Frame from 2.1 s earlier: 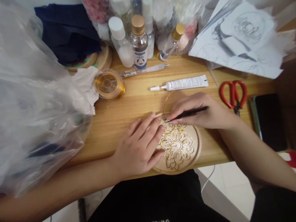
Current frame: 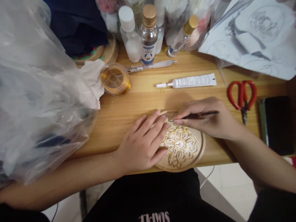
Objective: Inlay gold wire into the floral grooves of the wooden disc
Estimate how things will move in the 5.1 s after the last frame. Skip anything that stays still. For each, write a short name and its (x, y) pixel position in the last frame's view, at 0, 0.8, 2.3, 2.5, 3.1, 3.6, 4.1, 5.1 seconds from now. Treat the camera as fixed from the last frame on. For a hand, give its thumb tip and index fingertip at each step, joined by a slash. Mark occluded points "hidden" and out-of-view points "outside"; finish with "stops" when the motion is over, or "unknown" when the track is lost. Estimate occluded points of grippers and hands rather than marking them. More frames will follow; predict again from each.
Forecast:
black tweezers: (195, 116) (197, 119) (195, 136) (201, 135) (191, 134) (190, 135) (187, 137) (185, 139)
thin gold wire strand: hidden hidden hidden hidden hidden (197, 115) (195, 116) (181, 111)
right hand: (175, 126)/(176, 123) (176, 126)/(176, 124) (174, 128)/(173, 128) (179, 127)/(178, 127) (174, 124)/(173, 127) (173, 127)/(171, 128) stops

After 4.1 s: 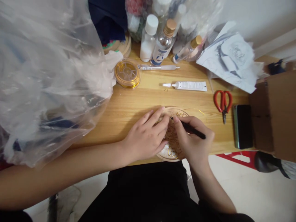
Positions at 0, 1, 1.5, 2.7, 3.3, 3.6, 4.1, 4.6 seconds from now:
black tweezers: (189, 128) (187, 129) (188, 129) (185, 133) (200, 118) (194, 111) (195, 114) (195, 122)
thin gold wire strand: (196, 110) (184, 107) (179, 105) (176, 105) (175, 104) (181, 98) hidden hidden
right hand: (176, 119)/(175, 121) (175, 123)/(174, 120) (175, 123)/(175, 121) (174, 125)/(172, 123) (183, 122)/(179, 119) (182, 117)/(177, 116) (179, 117)/(177, 117) (177, 121)/(178, 118)

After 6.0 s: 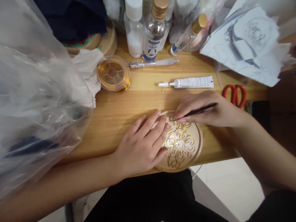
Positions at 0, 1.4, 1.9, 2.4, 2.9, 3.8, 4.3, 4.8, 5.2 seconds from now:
black tweezers: (195, 112) (200, 123) (199, 129) (193, 138) (205, 143) (190, 141) (196, 140) stops
right hand: (181, 123)/(177, 123) (176, 126)/(179, 126) (178, 123)/(177, 126) (180, 126)/(176, 129) (186, 130)/(186, 132) (176, 129)/(174, 130) (179, 131)/(178, 131) stops

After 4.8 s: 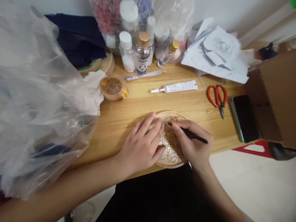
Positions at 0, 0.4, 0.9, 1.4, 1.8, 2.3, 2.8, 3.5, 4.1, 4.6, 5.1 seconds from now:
black tweezers: (189, 133) (188, 133) (187, 132) (187, 131) (188, 132) (187, 132) (189, 127) (188, 128) (188, 125) (181, 120) (222, 111)
thin gold wire strand: hidden hidden hidden hidden hidden hidden hidden hidden hidden (190, 126) (193, 120)
left hand: (165, 145)/(164, 125) (165, 144)/(164, 125) (165, 145)/(164, 125) (165, 145)/(164, 131) (165, 145)/(164, 130) (166, 145)/(163, 130) (165, 144)/(164, 129) (165, 145)/(163, 131) (165, 145)/(164, 129) stops
right hand: (173, 127)/(172, 126) (173, 127)/(172, 127) (173, 126)/(172, 126) (173, 126)/(172, 126) (173, 127)/(173, 127) (172, 127)/(170, 126) (173, 124)/(173, 124) (172, 126)/(172, 125) (173, 126)/(171, 128) (170, 112)/(172, 122) (187, 114)/(188, 117)

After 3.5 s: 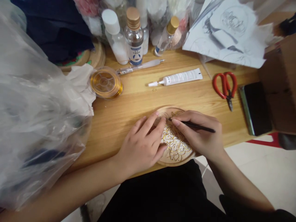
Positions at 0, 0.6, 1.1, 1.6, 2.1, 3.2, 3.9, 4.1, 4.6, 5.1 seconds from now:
black tweezers: (192, 125) (191, 121) (183, 116) (236, 106) (195, 126) (187, 128) (191, 125) (192, 123) (191, 124) (187, 130)
thin gold wire strand: hidden hidden (194, 123) (198, 118) hidden (192, 106) (194, 106) (193, 107) hidden hidden
right hand: (173, 123)/(173, 122) (174, 124)/(172, 126) (171, 108)/(173, 119) (189, 111)/(192, 113) (177, 116)/(177, 112) (169, 121)/(165, 114) (173, 125)/(173, 122) (174, 122)/(173, 120) (172, 122)/(173, 121) (172, 121)/(171, 122)

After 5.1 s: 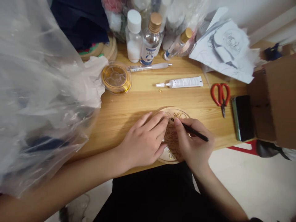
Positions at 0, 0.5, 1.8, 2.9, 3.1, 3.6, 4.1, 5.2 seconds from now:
black tweezers: (190, 129) (220, 120) (196, 116) (186, 104) (181, 101) (173, 102) (182, 102) (190, 105)
right hand: (177, 121)/(176, 122) (190, 124)/(194, 124) (177, 116)/(181, 120) (178, 117)/(173, 118) (176, 116)/(171, 117) (173, 119)/(170, 118) (176, 115)/(172, 117) (178, 119)/(175, 117)

